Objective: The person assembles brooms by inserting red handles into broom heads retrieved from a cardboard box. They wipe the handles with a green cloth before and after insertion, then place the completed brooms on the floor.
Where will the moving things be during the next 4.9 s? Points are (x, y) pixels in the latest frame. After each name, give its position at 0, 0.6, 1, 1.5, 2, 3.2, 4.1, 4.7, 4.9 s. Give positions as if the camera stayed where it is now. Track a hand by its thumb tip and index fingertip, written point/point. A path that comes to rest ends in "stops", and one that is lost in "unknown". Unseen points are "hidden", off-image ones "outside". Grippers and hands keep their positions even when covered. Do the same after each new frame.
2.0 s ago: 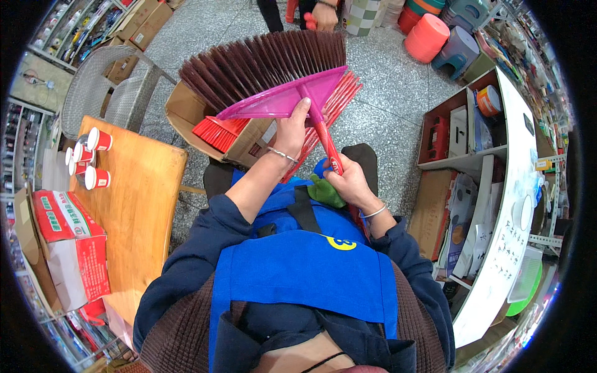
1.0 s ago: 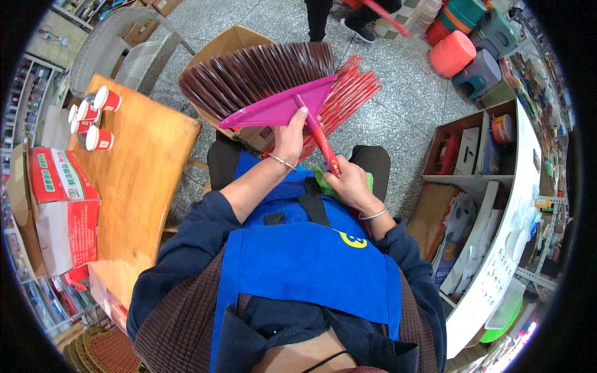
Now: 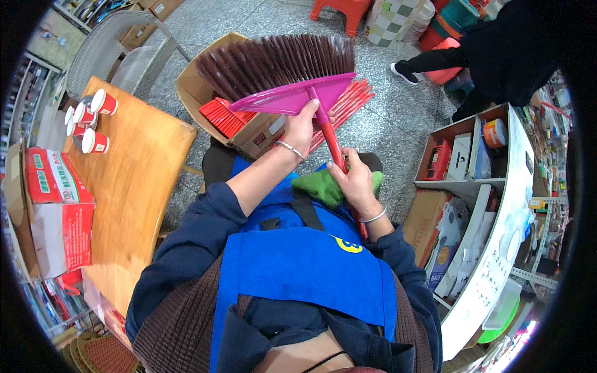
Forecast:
magenta broom with brown bristles and red handle: (316, 103) (329, 109) (327, 109) (327, 109) (334, 112) (322, 24) outside outside (186, 1)
green and grey cloth: (325, 186) (333, 186) (328, 192) (328, 194) (330, 198) (403, 195) (398, 277) (351, 177) (422, 235)
left hand: (315, 100)/(325, 105) (331, 112)/(333, 117) (330, 114)/(332, 117) (331, 117)/(333, 119) (335, 119)/(343, 122) (335, 56)/(338, 65) outside outside/(226, 10) outside/(218, 13)
right hand: (330, 165)/(339, 153) (335, 169)/(344, 161) (333, 175)/(335, 166) (332, 180)/(333, 172) (334, 186)/(335, 175) (358, 170)/(368, 167) (402, 273)/(409, 266) (368, 185)/(365, 183) (411, 199)/(411, 192)

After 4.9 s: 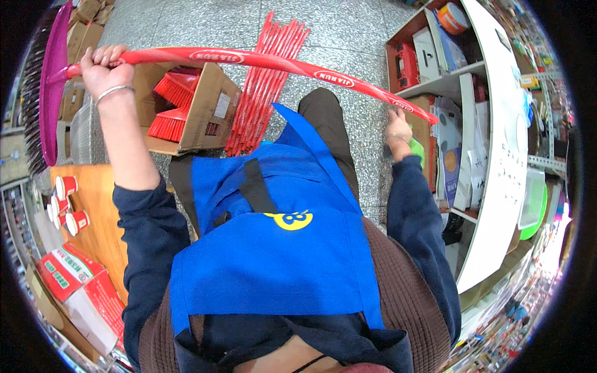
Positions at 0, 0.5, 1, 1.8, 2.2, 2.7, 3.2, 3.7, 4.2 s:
magenta broom with brown bristles and red handle: (63, 75) (91, 57) (166, 35) (264, 66) (269, 71) (285, 76) (267, 67) (223, 65) (274, 100)
green and grey cloth: (416, 151) hidden hidden (201, 67) (388, 33) (226, 18) (340, 100) (282, 140) (198, 80)
left hand: (91, 45)/(93, 61) (132, 32)/(137, 48) (228, 20)/(236, 26) (304, 108)/(302, 109) (314, 107)/(308, 113) (325, 120)/(318, 117) (306, 96)/(305, 109) (238, 56)/(248, 63) (303, 98)/(307, 106)
right hand: (387, 118)/(386, 111) (334, 134)/(340, 133) (374, 184)/(377, 182) (236, 84)/(215, 83) (402, 15)/(397, 1) (251, 30)/(231, 27) (345, 74)/(334, 75) (287, 135)/(288, 126) (228, 106)/(201, 107)

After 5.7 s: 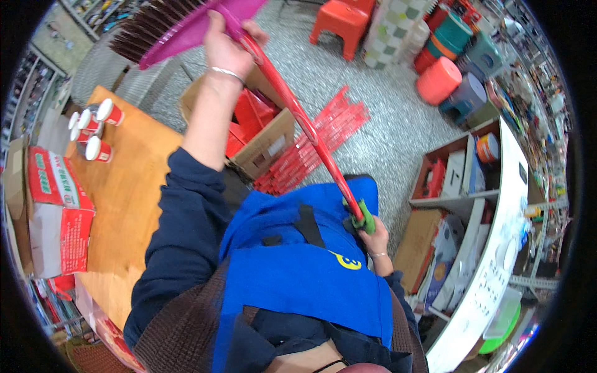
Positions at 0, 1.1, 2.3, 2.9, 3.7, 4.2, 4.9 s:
magenta broom with brown bristles and red handle: (229, 21) (321, 90) outside (288, 47) (353, 85) (327, 127) (329, 137)
green and grey cloth: (362, 218) (295, 106) (376, 248) (418, 237) (355, 211) (370, 233) (368, 216)
left hand: (209, 14)/(240, 22) (333, 98)/(341, 108) outside (277, 41)/(267, 45) (364, 111)/(371, 117) (342, 131)/(339, 139) (316, 126)/(326, 124)
right hand: (360, 230)/(368, 216) (326, 130)/(323, 104) (369, 256)/(377, 254) (415, 240)/(419, 237) (359, 218)/(362, 217) (335, 213)/(345, 209) (331, 192)/(342, 188)

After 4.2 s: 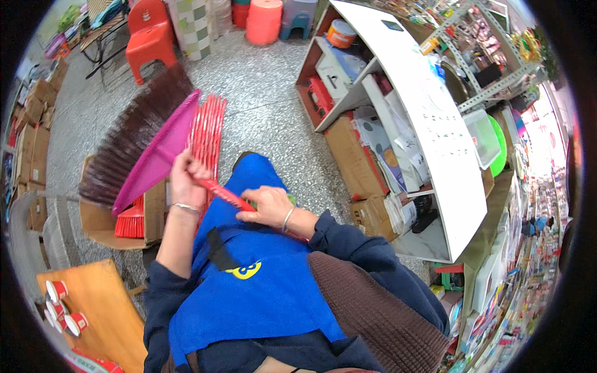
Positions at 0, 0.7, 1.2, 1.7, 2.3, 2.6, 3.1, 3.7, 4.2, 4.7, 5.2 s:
magenta broom with brown bristles and red handle: (171, 159) (179, 164) (184, 170) (186, 173) (185, 173) (189, 177) (191, 175) (164, 163) (173, 171) (171, 170) (169, 168)
green and grey cloth: (285, 200) (269, 189) (271, 188) (238, 209) (232, 224) (237, 228) (240, 229) (270, 181) (271, 186) (241, 209) (238, 215)
left hand: (185, 149)/(187, 158) (160, 168)/(168, 158) (169, 171)/(176, 166) (177, 179)/(184, 173) (176, 190)/(184, 184) (179, 195)/(186, 188) (179, 196)/(185, 184) (152, 173)/(160, 166) (163, 178)/(168, 173) (161, 180)/(167, 175) (158, 180)/(164, 174)
right hand: (241, 213)/(247, 201) (224, 200)/(228, 189) (222, 198)/(227, 189) (227, 199)/(225, 189) (230, 213)/(224, 209) (233, 220)/(228, 216) (237, 222)/(231, 217) (221, 195)/(225, 184) (230, 197)/(227, 186) (231, 202)/(229, 194) (232, 206)/(227, 200)

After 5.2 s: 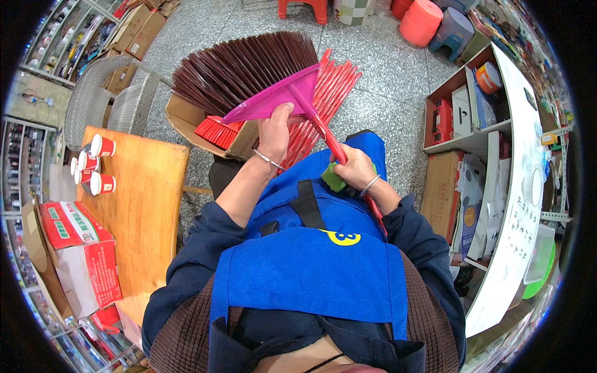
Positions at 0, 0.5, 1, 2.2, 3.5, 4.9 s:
magenta broom with brown bristles and red handle: (301, 100) (296, 84) (303, 83) (500, 143) hidden (389, 217)
green and grey cloth: (336, 178) (359, 188) (418, 250) (441, 221) (459, 274) (478, 223)
left hand: (287, 103)/(295, 102) (275, 78)/(285, 73) (291, 76)/(297, 73) (331, 164)/(339, 160) (334, 170)/(342, 168) (324, 169)/(331, 168)
right hand: (336, 167)/(334, 160) (364, 194)/(369, 189) (392, 238)/(394, 237) (444, 223)/(446, 223) (467, 273)/(467, 276) (455, 228)/(456, 229)

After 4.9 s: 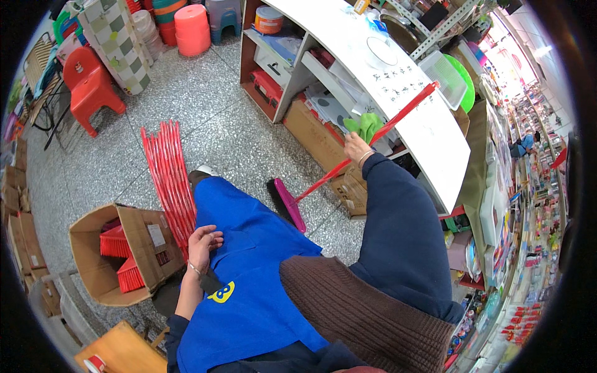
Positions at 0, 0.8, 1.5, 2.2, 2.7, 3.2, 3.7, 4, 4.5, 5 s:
magenta broom with brown bristles and red handle: (298, 199) (304, 188) stops
green and grey cloth: (365, 127) (378, 133) (355, 131) (309, 183) (220, 218) (217, 219) (217, 236) (211, 237) (201, 237) (197, 233)
left hand: (210, 235)/(214, 228) (208, 235)/(213, 228) (208, 234)/(212, 227) (208, 232)/(209, 226) (207, 243)/(208, 237) (204, 239)/(206, 237) (199, 238)/(192, 242) (203, 244)/(196, 247) (211, 237)/(205, 238) (200, 228)/(198, 229)
right hand: (350, 151)/(354, 150) (366, 151)/(368, 151) (346, 152)/(347, 152) (307, 170)/(303, 168) (203, 206)/(201, 201) (206, 208)/(206, 205) (210, 226)/(211, 228) (206, 231)/(209, 234) (198, 234)/(202, 235) (192, 221)/(197, 229)

